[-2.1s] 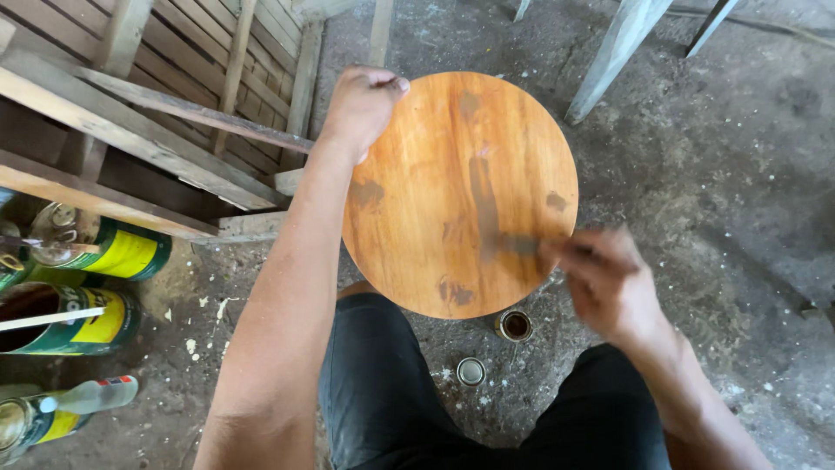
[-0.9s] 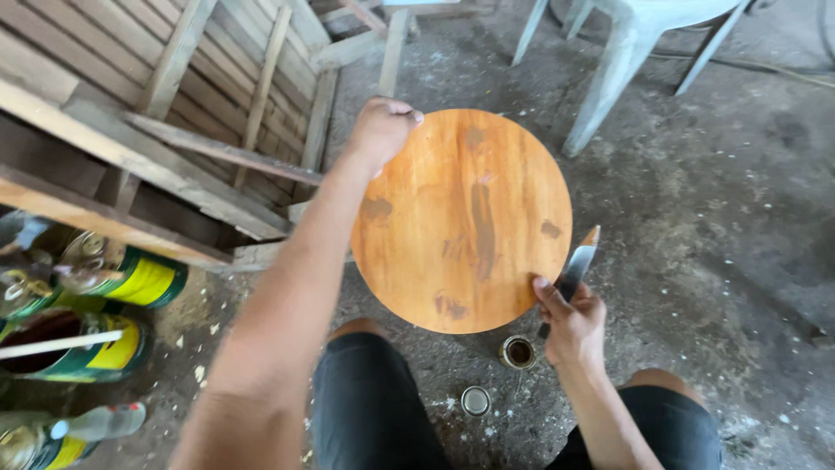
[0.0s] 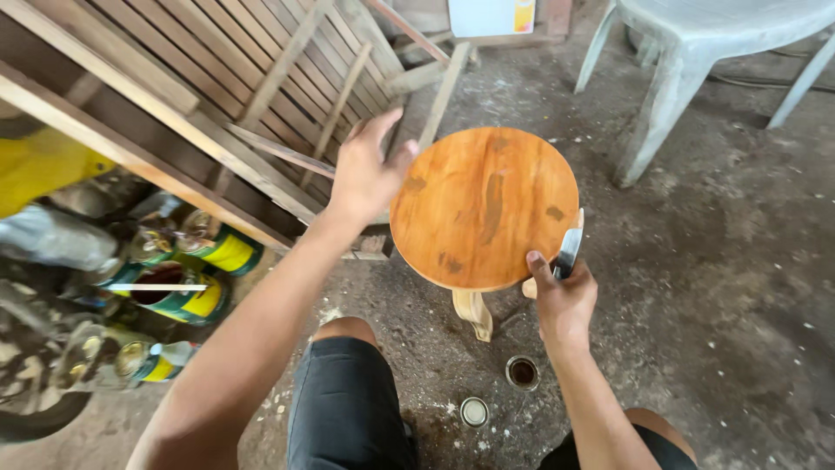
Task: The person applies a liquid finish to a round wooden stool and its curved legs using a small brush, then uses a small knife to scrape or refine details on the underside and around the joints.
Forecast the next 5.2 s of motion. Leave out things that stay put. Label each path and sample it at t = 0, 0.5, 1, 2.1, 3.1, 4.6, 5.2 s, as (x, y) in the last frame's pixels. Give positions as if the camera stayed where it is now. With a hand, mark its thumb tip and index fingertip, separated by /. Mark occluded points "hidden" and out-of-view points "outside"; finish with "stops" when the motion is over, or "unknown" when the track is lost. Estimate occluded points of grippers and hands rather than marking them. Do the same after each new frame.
round wooden stool: (484, 215) (485, 218) (490, 227) (453, 196) (468, 175) stops
small black-handled knife: (566, 258) (567, 264) (564, 266) hidden (518, 270) (466, 208) (472, 205)
left hand: (416, 143)/(399, 106) (508, 448)/(516, 420) (438, 260)/(430, 247) (428, 143)/(426, 153) (422, 109)/(429, 138) stops
right hand: (536, 255)/(548, 271) (533, 263)/(546, 287) (540, 266)/(549, 283) (552, 412)/(549, 403) (528, 278)/(526, 261) (479, 216)/(460, 202) (489, 219)/(469, 203)

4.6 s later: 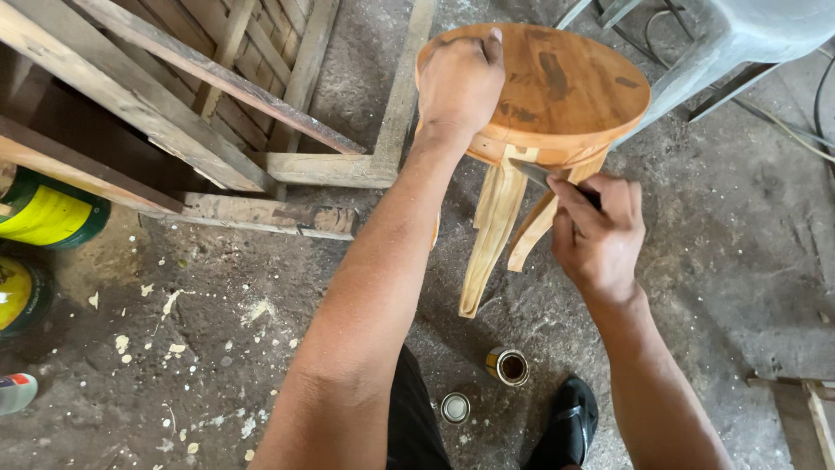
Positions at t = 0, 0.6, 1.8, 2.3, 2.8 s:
small black-handled knife: (558, 184) (561, 181) (529, 173) (522, 172) (536, 169)
right hand: (572, 198)/(556, 176) (578, 202)/(562, 178) (541, 198)/(527, 166) (536, 192)/(515, 161) (549, 184)/(520, 154)

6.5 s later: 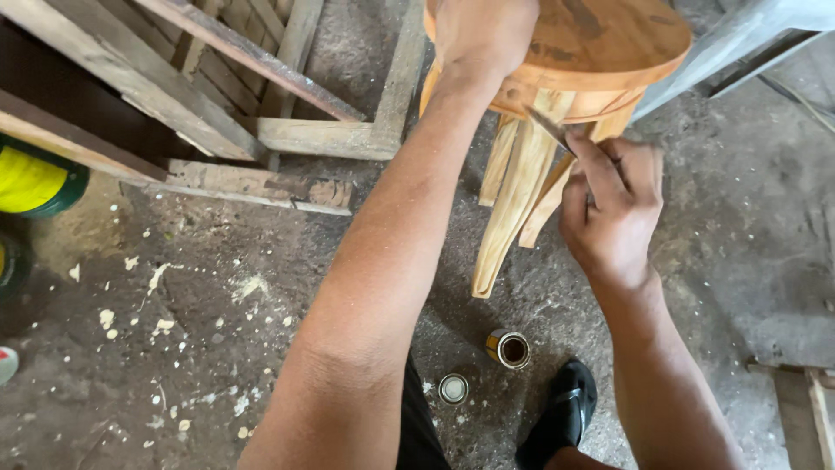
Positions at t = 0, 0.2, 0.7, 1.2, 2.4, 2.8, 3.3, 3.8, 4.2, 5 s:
round wooden stool: (548, 94) (548, 106) (555, 131) (589, 154) (536, 76) (527, 76) (523, 81) (521, 83) stops
small black-handled knife: (564, 138) (567, 208) (572, 331) (531, 335) (619, 241) (607, 194) (614, 158) (650, 152) (613, 113) (641, 135)
left hand: outside outside/(506, 10) (537, 38)/(526, 52) (528, 70)/(512, 79) (504, 136)/(498, 109) (500, 124)/(492, 108) (503, 119)/(491, 101) (510, 119)/(487, 109) stops
right hand: (590, 168)/(576, 145) (599, 219)/(584, 203) (604, 354)/(580, 321) (557, 354)/(558, 350) (634, 253)/(628, 238) (625, 209)/(618, 196) (632, 179)/(620, 160) (649, 160)/(633, 144) (601, 130)/(607, 119) (632, 151)/(619, 137)

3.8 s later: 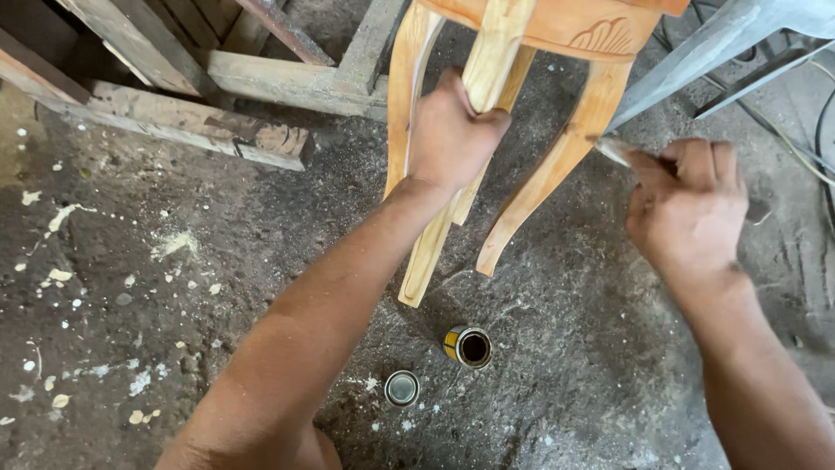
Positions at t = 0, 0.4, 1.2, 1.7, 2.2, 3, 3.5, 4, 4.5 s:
round wooden stool: (509, 72) (502, 66) (502, 69) (500, 84) (495, 126) (489, 154) (483, 156) (485, 157) (480, 164)
small black-handled knife: (650, 164) (611, 114) (641, 150) (568, 222) (548, 257) (549, 261) (548, 272) (547, 244) (532, 279)
left hand: (494, 111)/(469, 99) (495, 109)/(468, 94) (494, 111)/(470, 99) (494, 108)/(472, 101) (498, 102)/(485, 84) (497, 101)/(486, 107) (493, 100)/(483, 111) (499, 98)/(489, 111) (511, 93)/(493, 100)
right hand: (649, 174)/(632, 155) (595, 132)/(603, 121) (629, 167)/(616, 150) (570, 226)/(562, 223) (545, 262)/(530, 250) (540, 268)/(529, 259) (545, 275)/(530, 264) (549, 247)/(533, 235) (533, 290)/(517, 275)

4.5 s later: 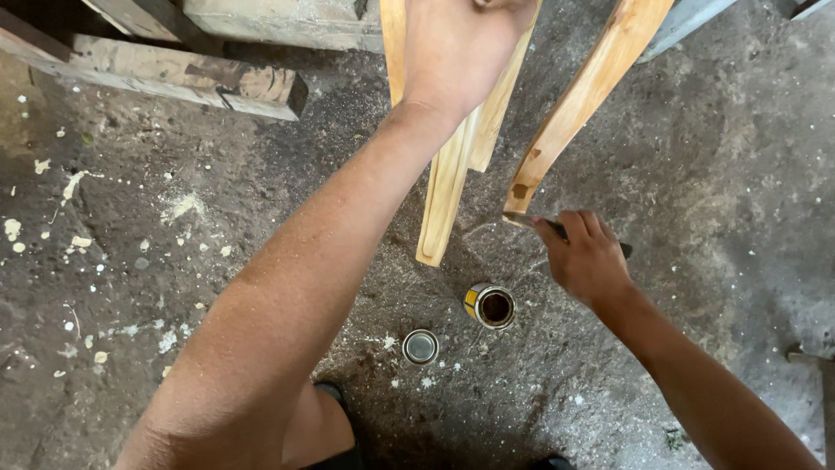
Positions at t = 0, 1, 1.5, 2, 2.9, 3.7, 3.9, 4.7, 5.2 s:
round wooden stool: (493, 91) (522, 19) outside outside outside outside outside outside outside
small black-handled knife: (556, 227) (586, 207) (692, 109) (731, 77) (818, 70) (793, 81) outside outside outside
left hand: outside/(510, 1) outside outside (484, 10)/outside (469, 11)/outside (472, 12)/outside (475, 13)/outside (550, 3)/outside (570, 10)/outside
right hand: (555, 239)/(538, 223) (578, 209)/(564, 195) (695, 140)/(697, 103) (734, 113)/(740, 74) (784, 98)/(798, 54) (766, 112)/(776, 70) (798, 104)/(811, 55) (809, 43)/outside (766, 26)/outside

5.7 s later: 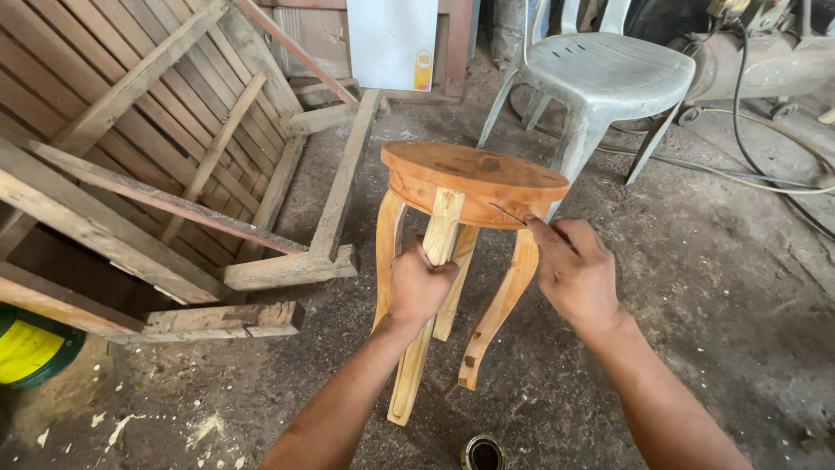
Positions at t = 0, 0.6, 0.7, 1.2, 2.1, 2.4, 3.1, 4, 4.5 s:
round wooden stool: (467, 219) (473, 223) (472, 226) (474, 226) (468, 224) (459, 223) (447, 222) stops
small black-handled knife: (530, 225) (579, 209) (555, 226) (552, 226) (503, 217) (482, 213) (517, 173) (478, 200) (491, 202)
left hand: (447, 262)/(436, 250) (449, 267)/(440, 255) (450, 266)/(440, 255) (451, 266)/(440, 253) (465, 274)/(446, 258) (468, 276)/(449, 258) (478, 266)/(451, 254) (485, 263)/(452, 251) (488, 267)/(455, 253)
right hand: (548, 241)/(532, 221) (573, 217)/(561, 206) (556, 235)/(545, 220) (552, 232)/(541, 219) (521, 232)/(508, 207) (495, 233)/(477, 205) (518, 188)/(496, 174) (492, 207)/(478, 200) (506, 206)/(503, 203)

